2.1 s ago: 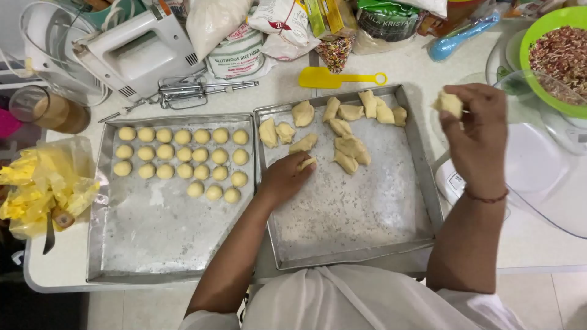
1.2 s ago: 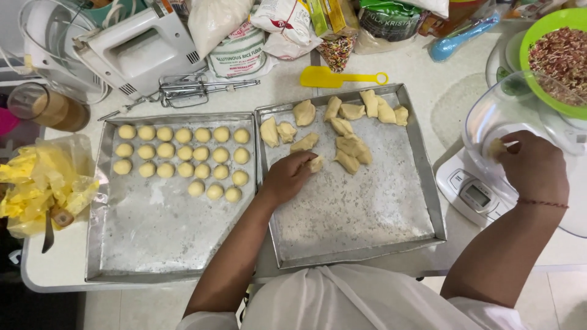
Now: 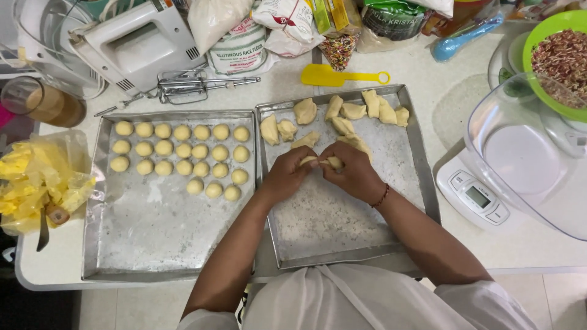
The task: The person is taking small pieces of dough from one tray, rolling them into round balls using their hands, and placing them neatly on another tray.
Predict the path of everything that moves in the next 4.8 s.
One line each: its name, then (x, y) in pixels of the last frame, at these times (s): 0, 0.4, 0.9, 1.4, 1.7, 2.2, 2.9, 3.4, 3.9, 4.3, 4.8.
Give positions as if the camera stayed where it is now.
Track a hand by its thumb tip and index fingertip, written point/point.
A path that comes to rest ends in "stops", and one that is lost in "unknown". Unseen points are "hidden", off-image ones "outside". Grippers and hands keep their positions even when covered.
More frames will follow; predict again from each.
small dough piece: (334, 162) (352, 147) (353, 155) (330, 143) (318, 161) (313, 163) (314, 174) (317, 164) (312, 172) (313, 171) (319, 155)
irregular dough lump: (308, 160) (300, 144) hidden hidden hidden hidden hidden hidden hidden hidden hidden
left hand: (317, 160)/(319, 163) (310, 149)/(306, 133) (307, 149)/(306, 134) (320, 158)/(313, 165) (304, 149)/(324, 166) (303, 146)/(325, 157) (309, 155)/(324, 160) (312, 152)/(320, 166) (316, 159)/(321, 161) (315, 156)/(324, 144) (315, 155)/(326, 159)
right hand: (322, 164)/(320, 158) (345, 153)/(342, 149) (355, 161)/(343, 160) (332, 151)/(328, 123) (321, 166)/(318, 151) (314, 172)/(317, 169) (316, 171)/(323, 168) (313, 173)/(319, 152) (307, 183)/(317, 174) (304, 183)/(309, 152) (327, 156)/(323, 138)

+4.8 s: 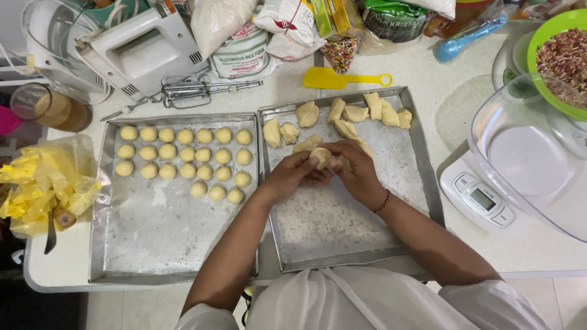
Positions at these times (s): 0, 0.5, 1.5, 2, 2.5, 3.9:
small dough piece: (320, 158) (315, 162) (316, 156) (311, 166) (320, 169) (314, 163)
left hand: (317, 158)/(327, 162) (312, 155)/(324, 159) (312, 152)/(326, 161) (319, 168)/(324, 170) (322, 163)/(330, 159) (313, 149)/(322, 139)
right hand: (328, 158)/(324, 141) (318, 170)/(319, 165) (316, 174)/(329, 140) (315, 178)/(330, 161) (329, 161)/(319, 154) (317, 172)/(319, 151)

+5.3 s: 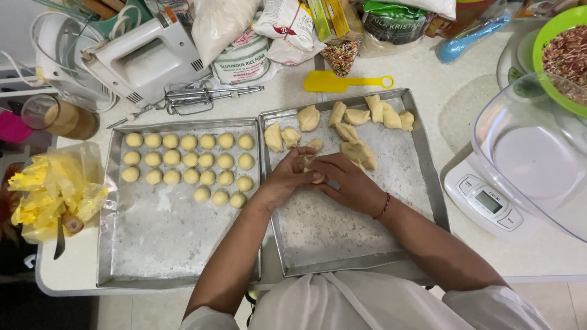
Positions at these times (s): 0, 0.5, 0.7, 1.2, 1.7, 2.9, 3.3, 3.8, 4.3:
left hand: (319, 174)/(316, 150) (323, 170)/(327, 160) (324, 173)/(326, 155) (326, 170)/(322, 157) (320, 168)/(318, 160) (323, 176)/(320, 153) (316, 160)/(324, 153) (324, 180)/(323, 152) (315, 160)/(327, 161)
right hand: (315, 183)/(309, 161) (316, 182)/(312, 154) (318, 176)/(314, 163) (323, 170)/(321, 161) (338, 169)/(335, 160) (321, 181)/(315, 166) (324, 171)/(331, 138) (315, 188)/(316, 168) (327, 169)/(324, 161)

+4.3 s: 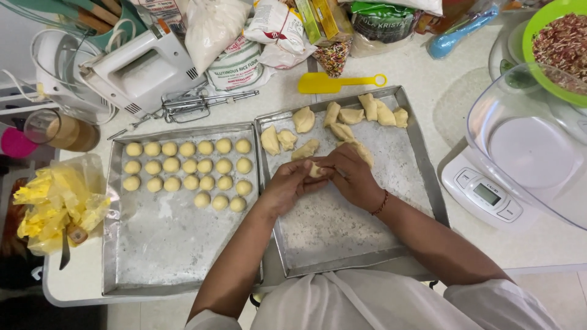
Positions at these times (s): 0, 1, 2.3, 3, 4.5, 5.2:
left hand: (310, 161)/(322, 161) (314, 170)/(321, 156) (314, 166)/(325, 160) (317, 168)/(324, 152) (310, 162)/(314, 145) (315, 165)/(317, 153)
right hand: (322, 169)/(318, 161) (313, 180)/(323, 166) (327, 167)/(317, 159) (319, 176)/(320, 165) (323, 168)/(323, 160) (333, 153)/(329, 137)

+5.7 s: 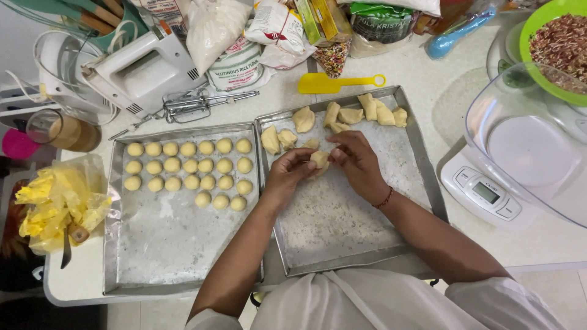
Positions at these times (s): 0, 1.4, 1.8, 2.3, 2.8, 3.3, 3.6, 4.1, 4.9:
small dough piece: (319, 159) (312, 165) (311, 164) (294, 158) (300, 154) (309, 160) (312, 163) (318, 162) (315, 157)
left hand: (315, 163)/(315, 150) (318, 164)/(325, 153) (319, 165)/(321, 158) (300, 157)/(295, 142) (287, 151)/(296, 139) (311, 170)/(305, 142) (323, 173)/(305, 140) (309, 157)/(320, 149) (314, 160)/(312, 150)
right hand: (335, 148)/(329, 140) (325, 164)/(314, 156) (325, 165)/(322, 158) (326, 170)/(324, 170) (321, 169)/(324, 170) (319, 169)/(317, 153) (324, 161)/(320, 152) (329, 153)/(320, 150) (325, 159)/(325, 142)

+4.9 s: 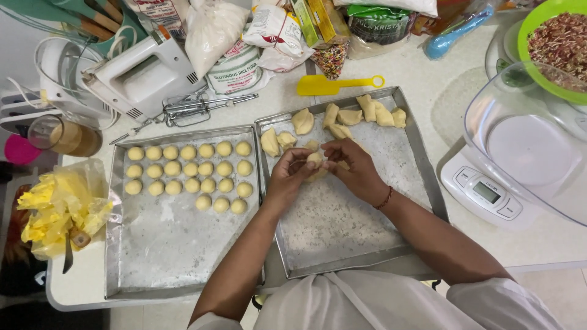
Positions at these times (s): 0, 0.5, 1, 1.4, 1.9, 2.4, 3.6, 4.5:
left hand: (313, 162)/(311, 152) (314, 163)/(310, 150) (312, 162)/(307, 151) (315, 166)/(310, 152) (310, 160)/(309, 149) (309, 161)/(306, 150) (269, 141)/(313, 134) (280, 130)/(321, 120)
right hand: (324, 161)/(324, 144) (327, 159)/(326, 148) (331, 159)/(328, 159) (330, 155)/(326, 152) (334, 153)/(334, 125) (318, 172)/(309, 148) (304, 166)/(290, 131) (305, 152)/(290, 128)

